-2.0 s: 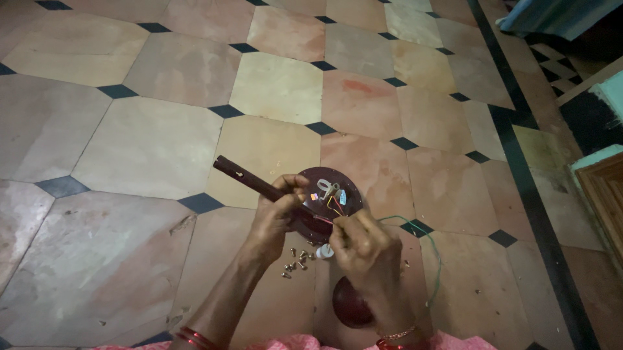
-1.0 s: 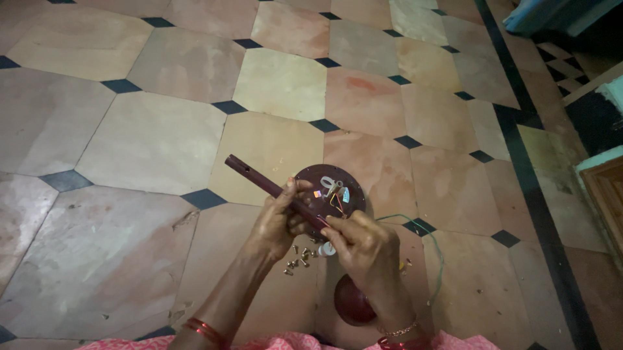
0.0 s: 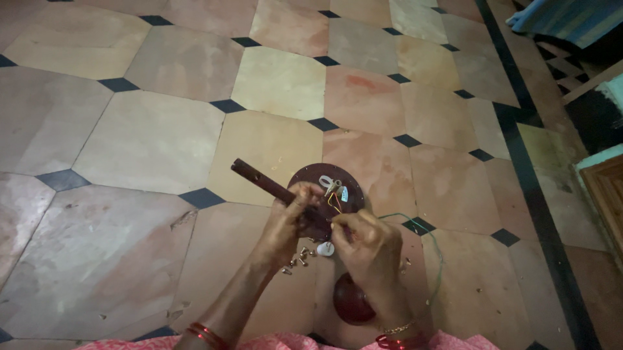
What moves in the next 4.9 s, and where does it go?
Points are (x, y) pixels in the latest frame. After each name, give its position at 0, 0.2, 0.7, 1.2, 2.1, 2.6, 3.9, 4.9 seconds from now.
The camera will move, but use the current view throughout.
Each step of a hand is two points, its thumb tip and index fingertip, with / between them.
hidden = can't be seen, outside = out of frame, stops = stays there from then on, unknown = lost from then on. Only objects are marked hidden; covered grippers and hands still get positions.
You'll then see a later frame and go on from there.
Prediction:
left hand: (302, 188)/(318, 194) (294, 183)/(312, 191) (307, 188)/(319, 196) (306, 186)/(318, 196) (315, 191)/(321, 202) (297, 179)/(307, 192) (300, 211)/(308, 185) (317, 211)/(310, 197)
right hand: (336, 224)/(337, 219) (330, 225)/(330, 213) (329, 228)/(330, 223) (322, 224)/(331, 219) (327, 221)/(333, 218) (332, 225)/(336, 219) (328, 226)/(321, 227) (335, 216)/(336, 211)

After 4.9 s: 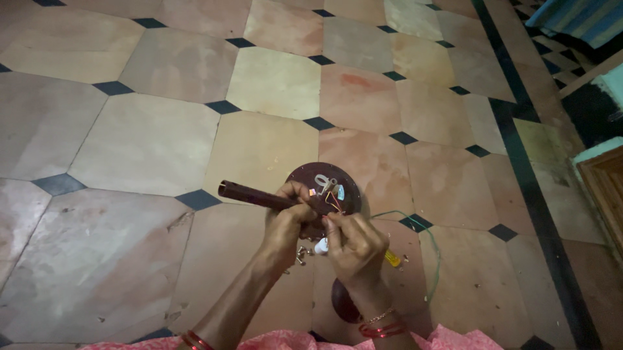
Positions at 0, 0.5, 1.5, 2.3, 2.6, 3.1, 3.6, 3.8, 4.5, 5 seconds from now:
maroon metal fan downrod: (277, 202) (264, 192) (274, 202) (262, 199) (267, 200) (274, 206) (273, 208) (263, 198) (271, 194) (276, 200)
left hand: (312, 212)/(305, 199) (300, 202)/(293, 189) (306, 214)/(301, 200) (293, 211)/(287, 198) (298, 213)/(293, 199) (307, 221)/(300, 208) (306, 222)/(299, 208) (294, 211)/(286, 196) (295, 214)/(295, 201) (303, 212)/(302, 201)
right hand: (329, 217)/(331, 213) (330, 217)/(332, 209) (328, 222)/(330, 220) (325, 218)/(326, 216) (326, 220)/(329, 218) (323, 224)/(324, 221) (325, 220)/(324, 216) (338, 215)/(335, 211) (325, 221)/(321, 230) (327, 220)/(324, 221)

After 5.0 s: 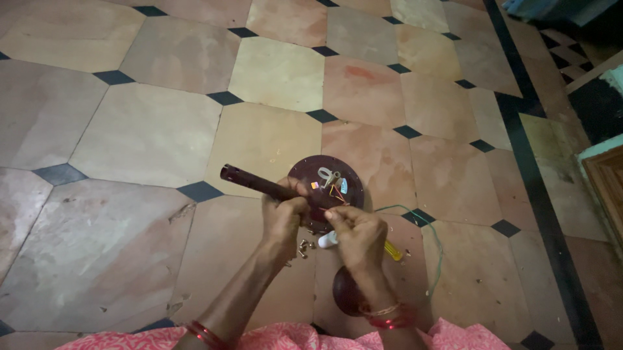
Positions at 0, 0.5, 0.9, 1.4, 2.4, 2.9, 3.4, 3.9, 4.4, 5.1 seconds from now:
maroon metal fan downrod: (277, 192) (284, 195) (281, 178) (284, 188) (277, 188) (288, 194) (275, 187) (277, 192) (263, 184) (269, 182)
left hand: (305, 205)/(304, 193) (309, 212)/(305, 200) (297, 178)/(300, 175) (302, 188)/(302, 188) (293, 187)/(294, 185) (306, 196)/(308, 195) (293, 186)/(294, 184) (296, 188)/(297, 189) (276, 180)/(280, 181) (282, 181)/(283, 180)
right hand: (329, 213)/(326, 214) (326, 217)/(326, 223) (327, 217)/(326, 224) (330, 216)/(328, 222) (325, 215)/(330, 235) (325, 212)/(328, 230) (328, 210)/(322, 222) (336, 205)/(331, 219) (321, 209)/(318, 224) (316, 217)/(314, 230)

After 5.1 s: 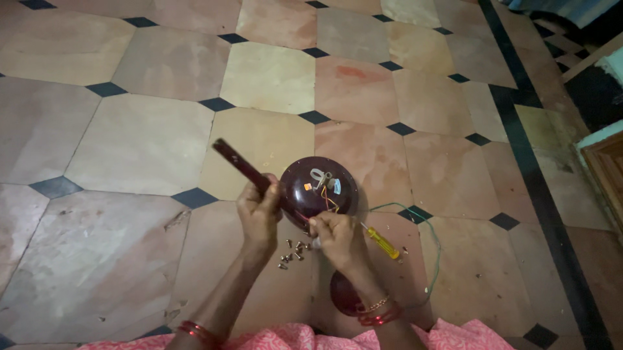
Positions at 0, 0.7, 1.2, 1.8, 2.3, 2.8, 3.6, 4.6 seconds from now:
maroon metal fan downrod: (263, 184) (253, 191) (204, 177) (282, 209) (273, 177) (283, 173) (288, 183) (277, 181)
red and yellow fan wires: (324, 212) (315, 220) (324, 210) (338, 205) (333, 198) (325, 198) (319, 204) (324, 223)
left hand: (276, 183)/(277, 181) (261, 177)/(269, 199) (217, 172)/(215, 183) (286, 211)/(286, 209) (278, 187)/(281, 153) (285, 179)/(282, 162) (301, 189)/(312, 170) (305, 194)/(307, 177)
right hand: (312, 217)/(310, 230) (294, 239)/(302, 247) (325, 218)/(326, 221) (345, 203)/(339, 216) (329, 212)/(329, 220) (320, 212)/(318, 222) (322, 217)/(319, 229) (323, 231)/(327, 246)

